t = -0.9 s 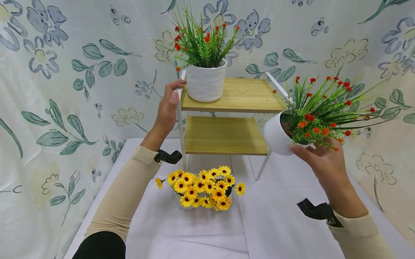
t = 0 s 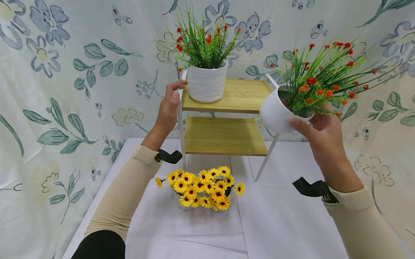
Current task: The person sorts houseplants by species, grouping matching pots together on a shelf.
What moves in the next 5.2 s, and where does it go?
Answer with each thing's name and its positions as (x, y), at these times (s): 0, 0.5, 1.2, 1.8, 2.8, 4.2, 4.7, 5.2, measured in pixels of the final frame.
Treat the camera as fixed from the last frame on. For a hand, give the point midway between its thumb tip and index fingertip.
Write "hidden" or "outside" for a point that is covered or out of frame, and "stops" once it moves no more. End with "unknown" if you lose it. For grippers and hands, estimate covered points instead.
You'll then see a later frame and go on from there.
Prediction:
smooth round white pot with red flowers: (289, 104) (284, 84) (268, 69) (261, 74) stops
right hand: (304, 105) (295, 86) (277, 69) (269, 75) (271, 75) (308, 134) (277, 161) (262, 173)

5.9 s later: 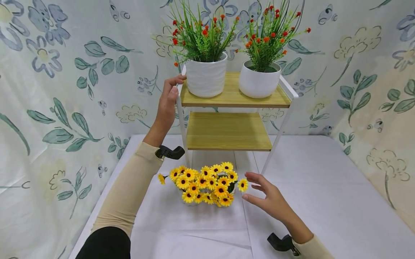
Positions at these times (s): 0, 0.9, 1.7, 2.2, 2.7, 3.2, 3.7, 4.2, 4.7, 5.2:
small white pot of yellow sunflowers: (221, 185) (221, 185) (221, 185) (222, 185) (227, 183) (239, 179) (249, 173) (257, 163) (263, 152) (264, 143)
right hand: (247, 185) (231, 189) (227, 190) (227, 189) (232, 188) (244, 185) (252, 179) (261, 167) (265, 158) (267, 151)

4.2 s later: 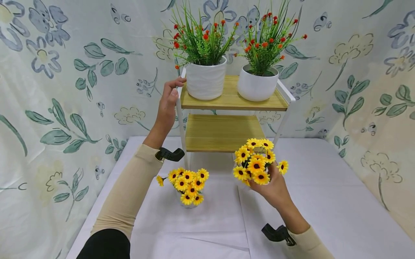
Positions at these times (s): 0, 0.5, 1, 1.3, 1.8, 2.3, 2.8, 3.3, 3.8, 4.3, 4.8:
small white pot of yellow sunflowers: (255, 164) (261, 154) (262, 145) (262, 139) (258, 136) (255, 135) (254, 134) (253, 133) stops
right hand: (258, 169) (263, 160) (265, 152) (265, 148) (261, 143) (261, 141) stops

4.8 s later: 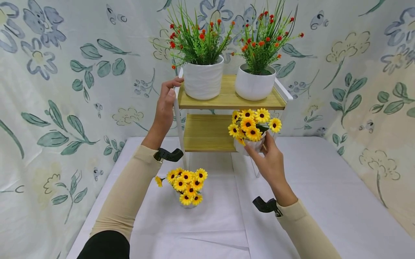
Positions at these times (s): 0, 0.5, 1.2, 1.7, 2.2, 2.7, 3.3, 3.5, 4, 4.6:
right hand: (258, 137) (259, 149) (256, 158) (247, 165) (231, 172) (218, 177) (202, 190) (197, 191) (193, 192) (193, 191)

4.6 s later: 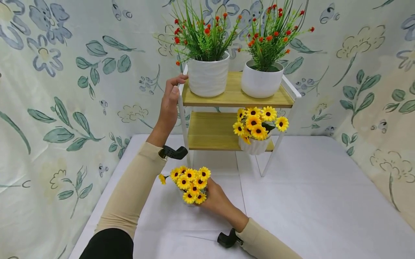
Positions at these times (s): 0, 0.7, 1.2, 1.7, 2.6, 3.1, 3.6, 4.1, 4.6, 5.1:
small white pot of yellow sunflowers: (191, 186) (191, 186) (193, 186) (201, 181) (216, 167) (218, 159) (216, 145) (213, 131) (211, 129) (210, 128)
right hand: (196, 190) (196, 188) (198, 187) (206, 182) (220, 168) (220, 160) (220, 146) (216, 136) (215, 131) (215, 130)

